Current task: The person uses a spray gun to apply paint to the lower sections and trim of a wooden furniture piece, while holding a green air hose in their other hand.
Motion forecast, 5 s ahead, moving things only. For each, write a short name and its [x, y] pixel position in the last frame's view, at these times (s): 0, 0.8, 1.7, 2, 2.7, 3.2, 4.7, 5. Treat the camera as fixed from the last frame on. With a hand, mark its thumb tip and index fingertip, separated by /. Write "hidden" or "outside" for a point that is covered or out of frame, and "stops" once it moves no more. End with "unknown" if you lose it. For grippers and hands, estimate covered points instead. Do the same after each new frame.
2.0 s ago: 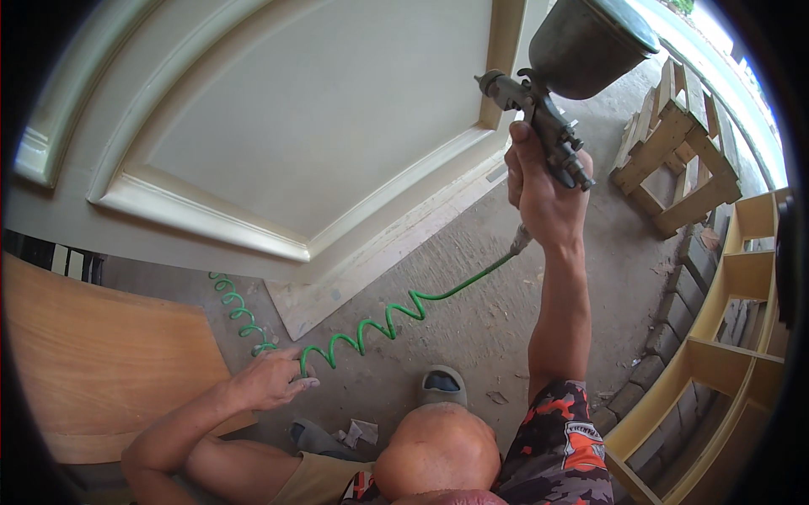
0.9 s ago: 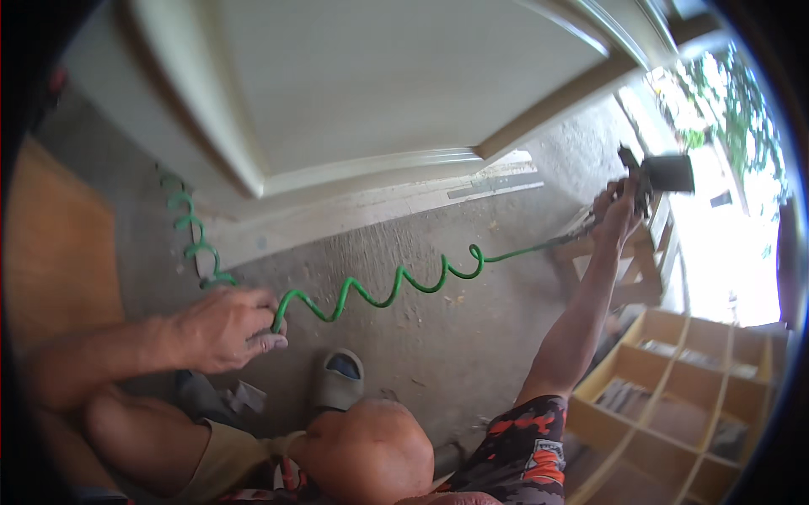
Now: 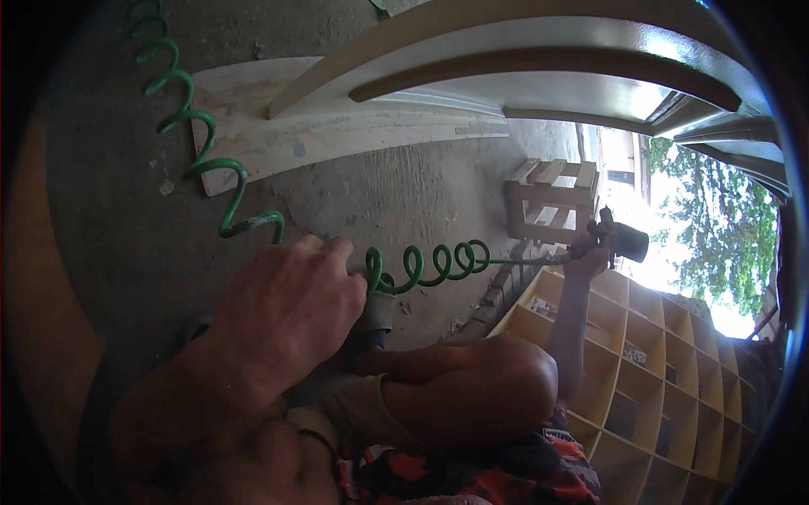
metal spray gun with paint cup: [612, 239] [623, 246] [603, 251] [596, 249] stops
green coiled air hose: [374, 269] [411, 264] [425, 303] [395, 307] [396, 307] [403, 313] [419, 336] [410, 320]
left hand: [339, 298]/[328, 298] [382, 318]/[350, 307] [406, 354]/[384, 351] [381, 349]/[358, 345] [388, 347]/[364, 338] [395, 353]/[371, 350] [410, 375]/[388, 379] [401, 354]/[378, 354]
right hand: [613, 232]/[596, 222] [618, 244]/[604, 233] [582, 255]/[587, 240] [579, 254]/[580, 239] [567, 255]/[577, 238] [566, 257]/[575, 238] [562, 256]/[576, 233] [568, 257]/[582, 235]

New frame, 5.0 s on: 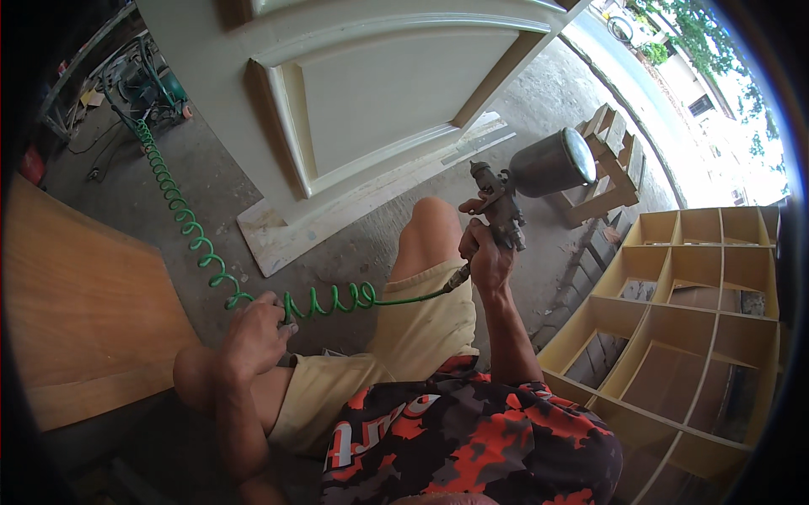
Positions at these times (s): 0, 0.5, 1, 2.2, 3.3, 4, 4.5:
metal spray gun with paint cup: [507, 193] [495, 189] [492, 191] [489, 191] [504, 185] [490, 195] [390, 198]
green coiled air hose: [301, 308] [294, 317] [295, 318] [282, 314] [260, 297] [285, 292] [277, 289]
left hand: [292, 326]/[281, 326] [287, 338]/[275, 339] [288, 340]/[280, 340] [275, 335]/[267, 335] [248, 316]/[244, 313] [277, 312]/[271, 309] [272, 307]/[264, 308]
right hand: [476, 224]/[481, 194] [468, 221]/[473, 190] [462, 225]/[467, 194] [461, 230]/[463, 196] [479, 207]/[476, 192] [476, 216]/[481, 204] [358, 233]/[359, 217]

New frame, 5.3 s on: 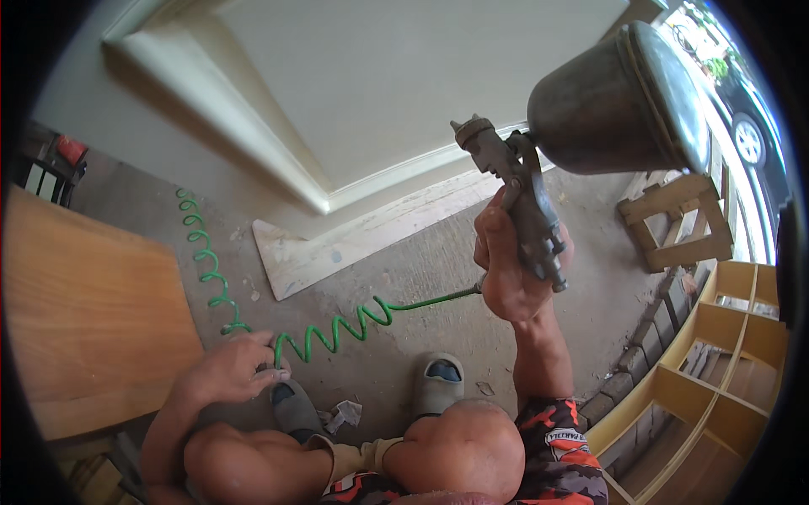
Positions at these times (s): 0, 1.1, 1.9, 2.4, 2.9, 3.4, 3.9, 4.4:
metal spray gun with paint cup: [541, 154] [670, 141] [694, 126] [694, 126] [675, 125] [656, 134] [622, 139] [571, 153]
green coiled air hose: [303, 348] [370, 322] [416, 300] [414, 303] [369, 318] [334, 331] [310, 332] [289, 337]
left hand: [284, 378]/[279, 371] [333, 379]/[335, 368] [364, 370]/[373, 347] [360, 364]/[372, 351] [319, 370]/[332, 360] [289, 373]/[300, 365] [270, 373]/[281, 366] [256, 373]/[266, 365]
right hand: [475, 213]/[488, 216] [650, 145]/[637, 155] [681, 121]/[670, 142] [678, 123]/[667, 138] [653, 128]/[643, 149] [632, 143]/[617, 160] [593, 158]/[579, 174] [525, 191]/[520, 199]

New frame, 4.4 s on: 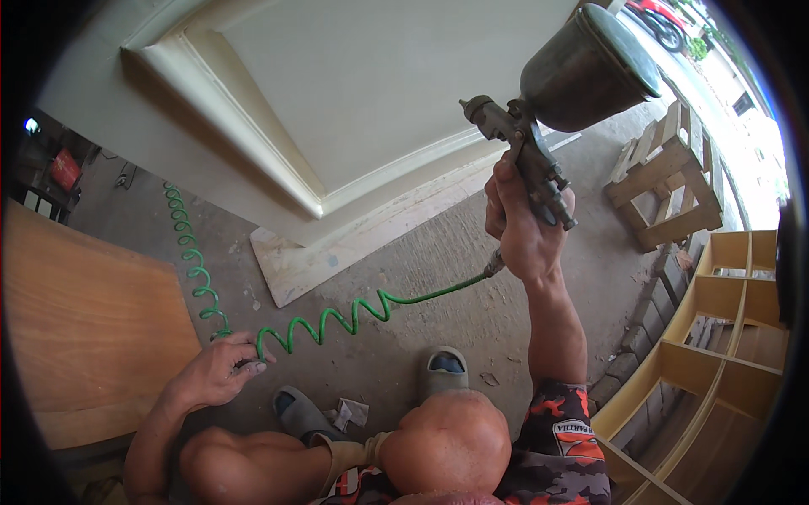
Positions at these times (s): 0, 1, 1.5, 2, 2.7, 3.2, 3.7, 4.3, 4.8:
metal spray gun with paint cup: [533, 124] [370, 186] [270, 237] [316, 224] [470, 161] [529, 141] [575, 126] [624, 117] [652, 108]
green coiled air hose: [291, 333] [265, 350] [256, 353] [261, 351] [291, 335] [309, 323] [338, 314] [384, 298] [421, 286]
left hand: [260, 369]/[269, 362] [246, 378]/[250, 372] [240, 382]/[246, 375] [243, 381]/[249, 374] [265, 364]/[273, 358] [282, 357]/[290, 351] [309, 349]/[317, 344] [352, 340]/[359, 334] [384, 332]/[392, 326]
right hand: [496, 161]/[494, 172] [331, 261]/[350, 256] [258, 319]/[272, 303] [292, 300]/[309, 284] [418, 220]/[437, 222] [486, 182]/[495, 191] [543, 149]/[539, 161] [603, 128]/[592, 138] [634, 112]/[628, 132]

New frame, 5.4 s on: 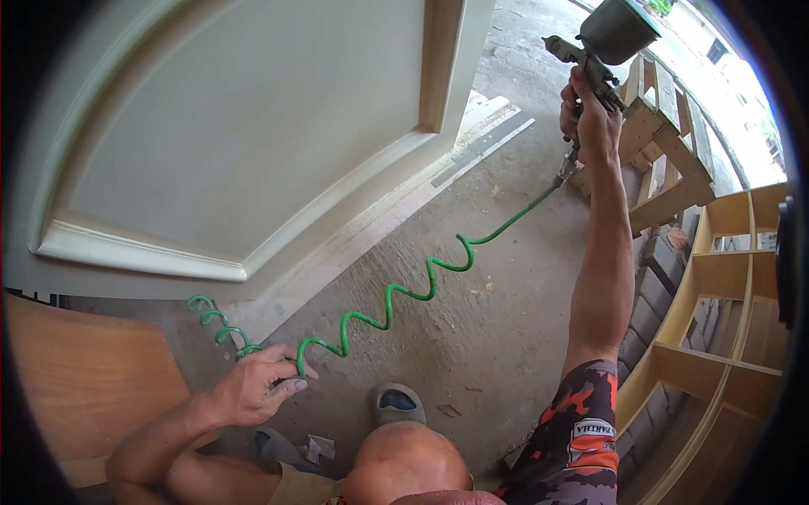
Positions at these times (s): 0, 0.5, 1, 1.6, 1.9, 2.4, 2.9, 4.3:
metal spray gun with paint cup: [597, 63] [588, 67] [540, 80] [439, 123] [374, 172] [256, 269] [209, 313] [289, 253]
green coiled air hose: [341, 335] [336, 342] [302, 359] [262, 376] [252, 385] [239, 397] [234, 406] [244, 395]
left hand: [300, 386]/[312, 377] [296, 390]/[306, 382] [269, 401]/[279, 394] [240, 408]/[248, 402] [232, 414]/[241, 408] [225, 424]/[231, 418] [222, 431]/[229, 425] [229, 425]/[236, 417]
right hand: [574, 66]/[572, 95] [567, 76]/[561, 100] [514, 101]/[514, 126] [413, 163]/[411, 185] [348, 227]/[354, 236] [246, 324]/[265, 324] [215, 370]/[228, 366] [266, 305]/[288, 308]

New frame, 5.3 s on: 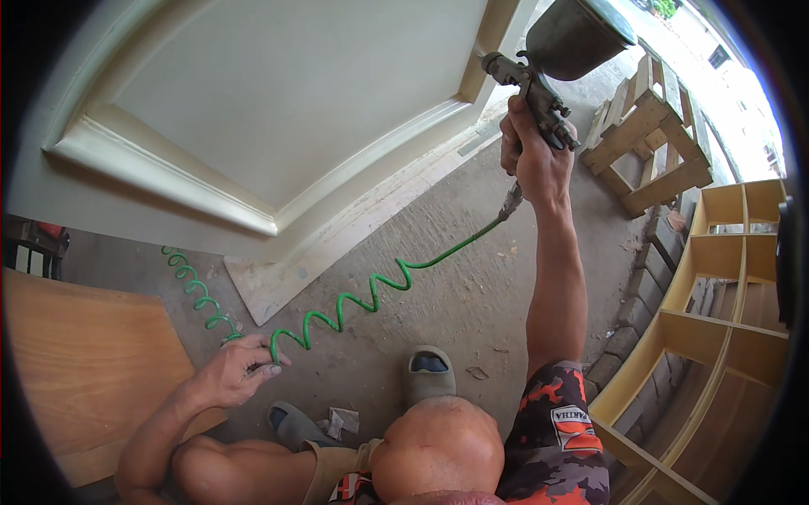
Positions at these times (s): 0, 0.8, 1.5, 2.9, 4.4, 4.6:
metal spray gun with paint cup: [540, 78] [580, 57] [611, 56] [552, 75] [262, 272] [238, 290]
green coiled air hose: [306, 328] [331, 311] [384, 315] [331, 354] [267, 367] [266, 370]
left hand: [275, 373]/[286, 365] [295, 361]/[307, 352] [340, 375]/[351, 365] [293, 388]/[306, 381] [261, 394]/[266, 389] [261, 396]/[267, 389]
right hand: [513, 97]/[505, 119] [552, 65]/[545, 87] [592, 59]/[589, 79] [540, 93]/[534, 115] [254, 340]/[262, 330] [258, 352]/[252, 337]

